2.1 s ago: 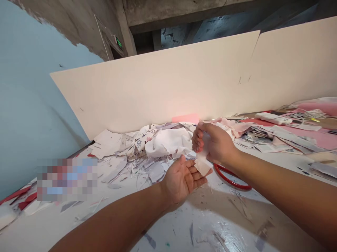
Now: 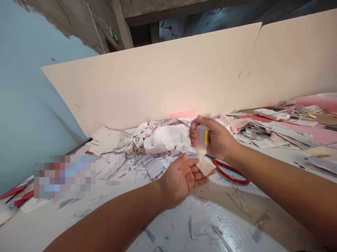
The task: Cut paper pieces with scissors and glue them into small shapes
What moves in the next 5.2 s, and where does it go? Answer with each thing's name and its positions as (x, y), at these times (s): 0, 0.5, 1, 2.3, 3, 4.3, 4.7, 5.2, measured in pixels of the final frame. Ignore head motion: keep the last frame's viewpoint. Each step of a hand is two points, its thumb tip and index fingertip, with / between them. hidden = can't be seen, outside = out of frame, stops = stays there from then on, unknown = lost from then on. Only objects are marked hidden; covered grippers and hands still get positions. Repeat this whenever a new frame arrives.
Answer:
small pale paper square: (206, 166) (205, 166) (206, 166) (204, 166) (199, 164) (200, 165) (201, 167) (204, 173)
left hand: (187, 153)/(203, 160) (187, 153)/(203, 159) (188, 153)/(207, 159) (186, 152)/(204, 158) (194, 161)/(198, 158) (199, 167)/(202, 164) (199, 169)/(204, 164) (203, 173)/(207, 166)
right hand: (197, 117)/(197, 128) (198, 123)/(202, 137) (197, 125)/(203, 138) (196, 128)/(203, 140) (194, 129)/(200, 143) (196, 125)/(208, 135) stops

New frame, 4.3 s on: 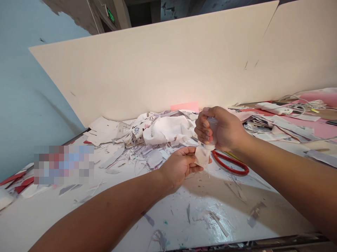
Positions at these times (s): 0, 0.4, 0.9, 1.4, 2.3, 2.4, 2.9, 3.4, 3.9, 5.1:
small pale paper square: (202, 155) (203, 157) (205, 163) (208, 164) (209, 167) (209, 167) (207, 165) (206, 163) (208, 166) (208, 166)
left hand: (200, 157)/(204, 154) (201, 159)/(206, 154) (205, 163)/(209, 157) (208, 165)/(214, 162) (209, 169)/(217, 166) (209, 169)/(216, 166) (208, 169)/(215, 165) (207, 167)/(214, 163) (208, 169)/(215, 165) (209, 169)/(215, 164)
right hand: (202, 112)/(213, 123) (202, 111)/(214, 122) (202, 110)/(214, 122) (200, 115)/(211, 125) (199, 117)/(209, 128) (198, 118)/(209, 129) (203, 111)/(214, 121) (198, 116)/(209, 126) (197, 116)/(209, 126) (200, 118)/(201, 123)

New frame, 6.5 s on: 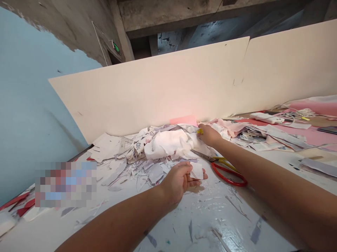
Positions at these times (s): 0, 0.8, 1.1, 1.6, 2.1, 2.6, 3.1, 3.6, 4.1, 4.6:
small pale paper square: (196, 171) (192, 165) (193, 162) (191, 158) (191, 158) (193, 162) (191, 162) (190, 163) hidden hidden
left hand: (194, 167)/(196, 167) (185, 159)/(196, 161) (186, 159)/(195, 157) (191, 165)/(193, 154) (195, 169)/(188, 155) (199, 173)/(188, 156) (185, 152)/(185, 147) (183, 163)/(188, 162) (191, 166)/(193, 167) (191, 165)/(192, 169)
right hand: (199, 132)/(199, 129) (209, 160)/(197, 153) (204, 171)/(197, 167) (194, 164)/(195, 165) (198, 164)/(197, 168) (198, 165)/(199, 170) (205, 161)/(207, 166) (203, 166)/(202, 170) (203, 165)/(204, 169) (201, 166)/(198, 166)

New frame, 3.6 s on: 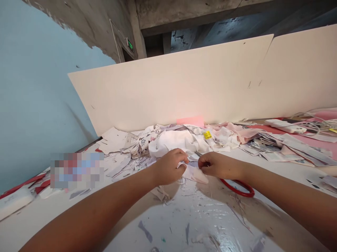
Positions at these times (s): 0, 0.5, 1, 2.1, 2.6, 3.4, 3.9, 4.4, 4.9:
left hand: (186, 165)/(191, 164) (194, 168)/(196, 170) (194, 168)/(195, 172) (193, 168)/(193, 171) (193, 169)/(193, 171) (193, 170)/(193, 173) (192, 168)/(193, 170) (191, 169)/(193, 173) (193, 174)/(194, 164)
right hand: (206, 170)/(206, 174) (206, 169)/(207, 174) (205, 170)/(202, 170) (210, 172)/(211, 175) (210, 175)/(212, 177) (211, 175)/(212, 176) (209, 172)/(209, 175) stops

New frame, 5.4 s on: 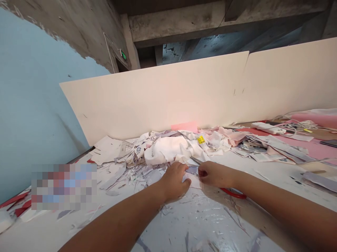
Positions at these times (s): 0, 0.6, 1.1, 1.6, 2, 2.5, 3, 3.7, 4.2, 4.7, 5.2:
pale pink paper rectangle: (193, 181) (192, 181) (191, 181) (191, 180) (189, 175) (188, 174) (186, 176) (187, 181) (186, 171) stops
left hand: (188, 180)/(190, 171) (189, 180)/(191, 169) (189, 181)/(190, 172) (188, 183)/(189, 179) (182, 178)/(184, 174) (184, 175)/(183, 170) (182, 181)/(176, 163) (185, 187)/(185, 180) (182, 178)/(174, 164) (186, 177)/(168, 160) (187, 180)/(171, 161)
right hand: (204, 179)/(205, 182) (202, 181)/(201, 179) (199, 184)/(199, 180) (201, 186)/(198, 179) (202, 179)/(196, 173) (196, 171)/(195, 167) (197, 177)/(198, 175) (197, 181)/(195, 181) (197, 173)/(200, 174) (192, 174)/(196, 174) (191, 179)/(194, 175)

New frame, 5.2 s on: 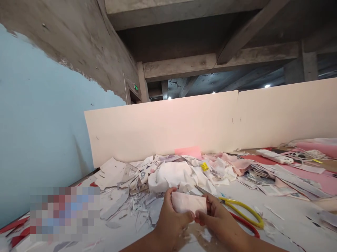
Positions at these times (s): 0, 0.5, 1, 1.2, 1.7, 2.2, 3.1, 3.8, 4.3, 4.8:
left hand: (192, 211)/(176, 189) (189, 208)/(174, 189) (187, 207)/(174, 190) (188, 208)/(176, 190) (189, 209)/(177, 190) (186, 204)/(175, 189) (193, 215)/(179, 191) stops
right hand: (196, 211)/(199, 206) (196, 209)/(200, 204) (198, 205)/(203, 203) (198, 204)/(202, 200) (200, 202)/(203, 197) (198, 203)/(201, 197) (195, 213)/(199, 198) (195, 216)/(198, 199) (197, 216)/(198, 200) (196, 211)/(198, 198)

